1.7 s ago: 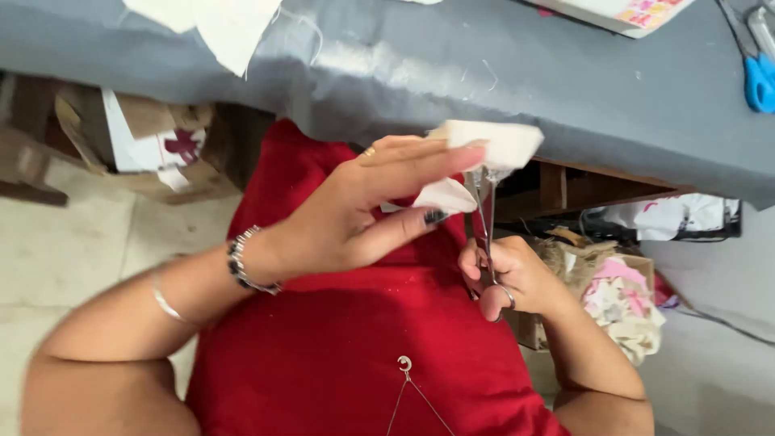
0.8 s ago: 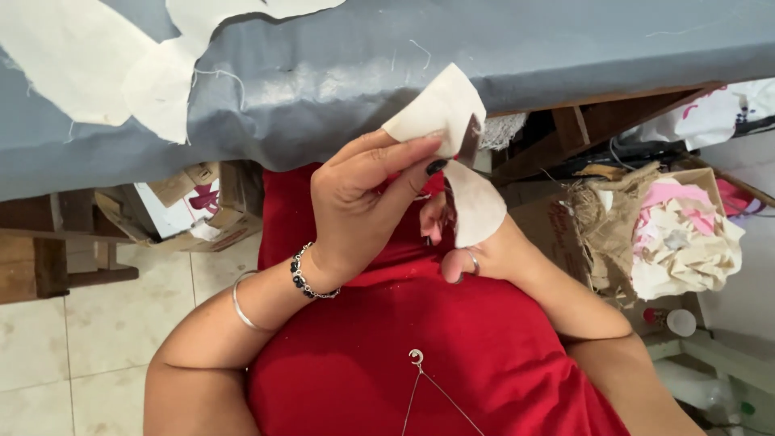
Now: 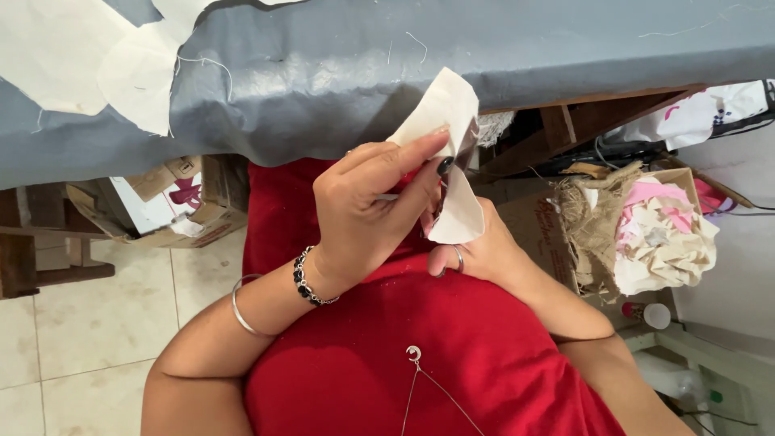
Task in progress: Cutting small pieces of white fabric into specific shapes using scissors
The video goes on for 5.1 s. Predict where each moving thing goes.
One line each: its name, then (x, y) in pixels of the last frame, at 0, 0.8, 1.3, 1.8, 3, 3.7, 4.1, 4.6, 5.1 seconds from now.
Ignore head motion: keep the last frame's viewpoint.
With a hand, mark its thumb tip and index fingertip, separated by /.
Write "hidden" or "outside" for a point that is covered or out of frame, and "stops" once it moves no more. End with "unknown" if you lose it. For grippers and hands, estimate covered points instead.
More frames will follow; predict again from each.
metal scissors: (458, 173) (454, 184) (456, 183) (454, 186) (453, 187) (452, 190) stops
small white fabric piece: (443, 119) (448, 118) (447, 117) (448, 119) (374, 123) (369, 104) (367, 103) (373, 108) (374, 103)
left hand: (432, 161)/(442, 140) (442, 170)/(440, 146) (439, 167)/(441, 147) (436, 166)/(436, 148) (433, 155)/(430, 114) (423, 147)/(428, 109) (422, 141)/(432, 94) (425, 154)/(442, 119) (411, 154)/(432, 134)
right hand: (433, 268)/(430, 227) (438, 262)/(434, 229) (443, 272)/(432, 233) (428, 258)/(438, 237) (439, 283)/(435, 239) (431, 267)/(442, 244) (433, 271)/(441, 245) (442, 273)/(441, 241) (444, 271)/(446, 247)

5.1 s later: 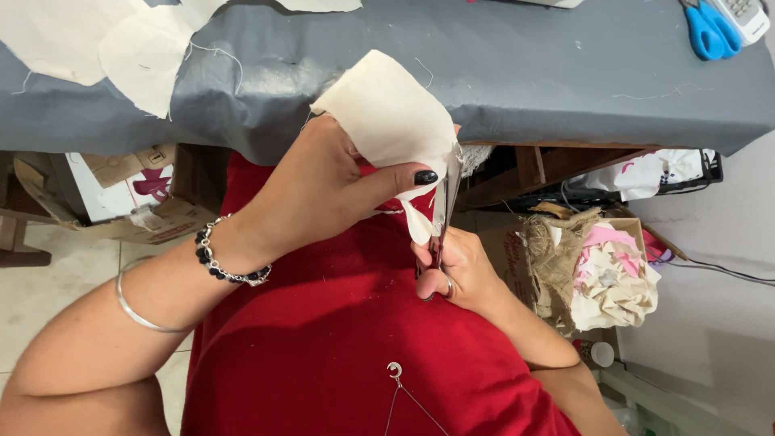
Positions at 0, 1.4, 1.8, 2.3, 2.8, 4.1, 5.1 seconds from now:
metal scissors: (442, 216) (433, 219) (433, 219) (434, 218) (427, 221) (421, 222) (416, 223)
small white fabric piece: (390, 119) (390, 133) (396, 135) (405, 142) (398, 148) (374, 163) (373, 154)
left hand: (419, 171)/(439, 155) (384, 195)/(358, 199) (384, 180)/(343, 187) (409, 174)/(343, 173) (397, 180)/(319, 164) (334, 171)/(283, 179) (326, 177)/(287, 190)
right hand: (429, 288)/(429, 266) (427, 298)/(424, 272) (426, 300)/(424, 272) (423, 296)/(417, 267) (420, 298)/(420, 271) (416, 303)/(417, 270) (414, 304)/(416, 270)

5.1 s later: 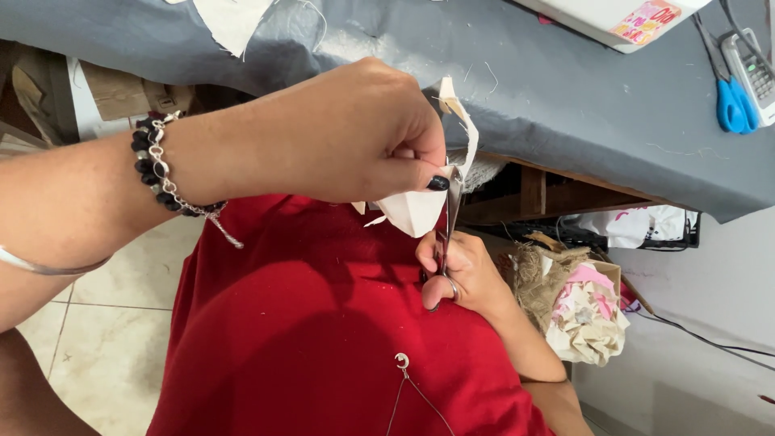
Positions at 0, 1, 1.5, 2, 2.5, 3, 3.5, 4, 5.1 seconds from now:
metal scissors: (447, 223) (430, 227) (427, 225) (423, 224) (463, 218) (492, 203) (478, 193) (483, 193) (476, 194)
small white fabric piece: (460, 143) (458, 118) (473, 185) (479, 196) (514, 126) (508, 145) (489, 137) (502, 137) (466, 114)
left hand: (402, 155)/(370, 159) (479, 134)/(387, 170) (483, 144)/(450, 153) (452, 153)/(489, 181) (450, 145)/(482, 119) (464, 190)/(473, 162) (466, 183)/(470, 159) (466, 189)/(472, 147) (470, 184)/(458, 123)
right hand: (433, 301)/(434, 269) (418, 299)/(434, 270) (416, 297)/(436, 270) (414, 297)/(435, 270) (441, 283)/(441, 262) (476, 284)/(446, 256) (458, 283)/(433, 254) stops

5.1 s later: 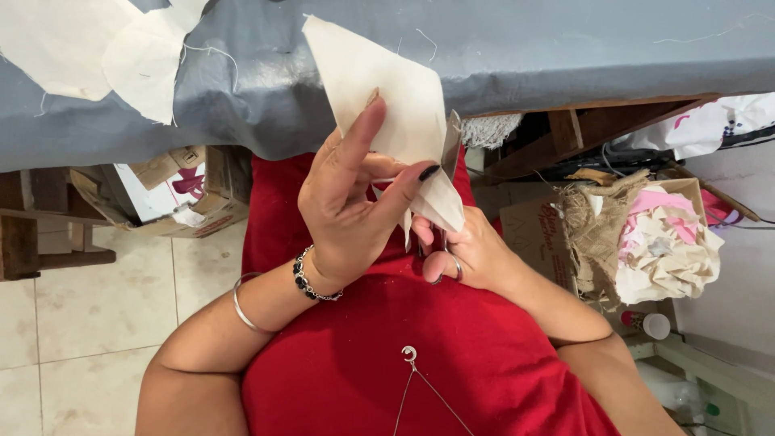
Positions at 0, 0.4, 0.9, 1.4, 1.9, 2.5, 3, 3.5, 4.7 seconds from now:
metal scissors: (448, 170) (455, 166) (452, 166) (447, 179) (441, 186) (453, 196) stops
small white fabric piece: (387, 99) (394, 98) (393, 97) (387, 95) (381, 88) (406, 107) (408, 108) (406, 108) (416, 110)
left hand: (423, 167)/(376, 114) (427, 168)/(374, 111) (423, 170)/(371, 110) (416, 173)/(367, 110) (411, 159)/(363, 100) (421, 179)/(393, 122) (417, 177)/(390, 122) (408, 175)/(389, 117) (414, 171)/(396, 111)
right hand: (442, 271)/(430, 243) (447, 277)/(426, 244) (445, 271)/(430, 247) (437, 275)/(439, 247) (410, 269)/(437, 251) (441, 278)/(439, 248) (446, 275)/(446, 248) stops

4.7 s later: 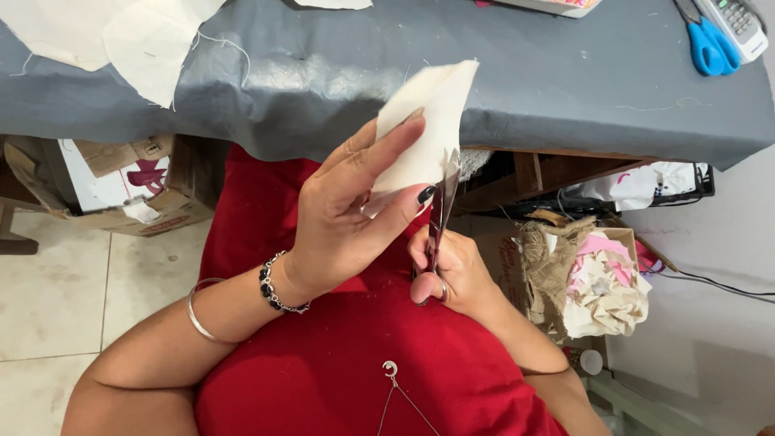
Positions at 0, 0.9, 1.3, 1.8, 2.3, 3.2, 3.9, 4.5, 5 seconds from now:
metal scissors: (440, 213) (441, 219) (436, 222) (429, 221) (429, 226) (426, 225) stops
small white fabric piece: (426, 131) (441, 145) (435, 157) (409, 165) (395, 192) (375, 203) (363, 205) (373, 202) (376, 205)
left hand: (416, 188)/(410, 129) (404, 204)/(427, 150) (378, 204)/(429, 147) (339, 200)/(422, 150) (346, 211)/(426, 172) (331, 229)/(430, 165) (318, 233)/(433, 155) (326, 224)/(431, 148) (323, 224)/(446, 149)
right hand: (426, 291)/(425, 269) (427, 298)/(421, 268) (422, 301)/(422, 273) (417, 304)/(423, 275) (417, 305)/(417, 275) (419, 307)/(419, 277) (411, 302)/(419, 277) (401, 296)/(419, 277) (417, 308)/(417, 276)

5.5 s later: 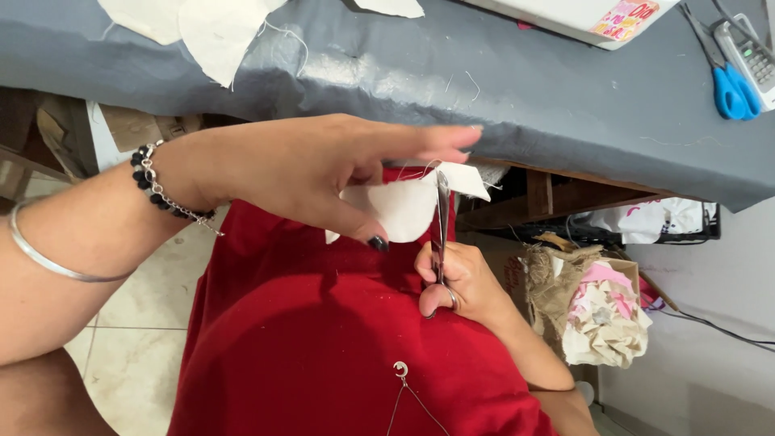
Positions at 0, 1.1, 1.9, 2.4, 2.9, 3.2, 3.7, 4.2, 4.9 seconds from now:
metal scissors: (441, 228) (411, 245) (425, 228) (447, 239) (455, 236) (464, 235) (466, 230) (467, 224) (468, 224)
small white fabric piece: (414, 202) (442, 193) (436, 140) (461, 183) (471, 188) (481, 187) (485, 179) (483, 185) (476, 183)
left hand: (369, 225)/(476, 154) (443, 192)/(440, 191) (414, 151)/(442, 157) (453, 186)/(422, 176) (452, 188)/(472, 185) (466, 190)/(485, 177) (473, 178)/(499, 149) (470, 181)/(493, 163) (462, 188)/(484, 157)
right hand: (408, 302)/(436, 281) (398, 310)/(428, 282) (418, 310)/(427, 279) (446, 314)/(428, 277) (454, 304)/(428, 265) (455, 302)/(435, 266) (459, 300)/(438, 267) (462, 294)/(437, 263) (464, 303)/(435, 269)

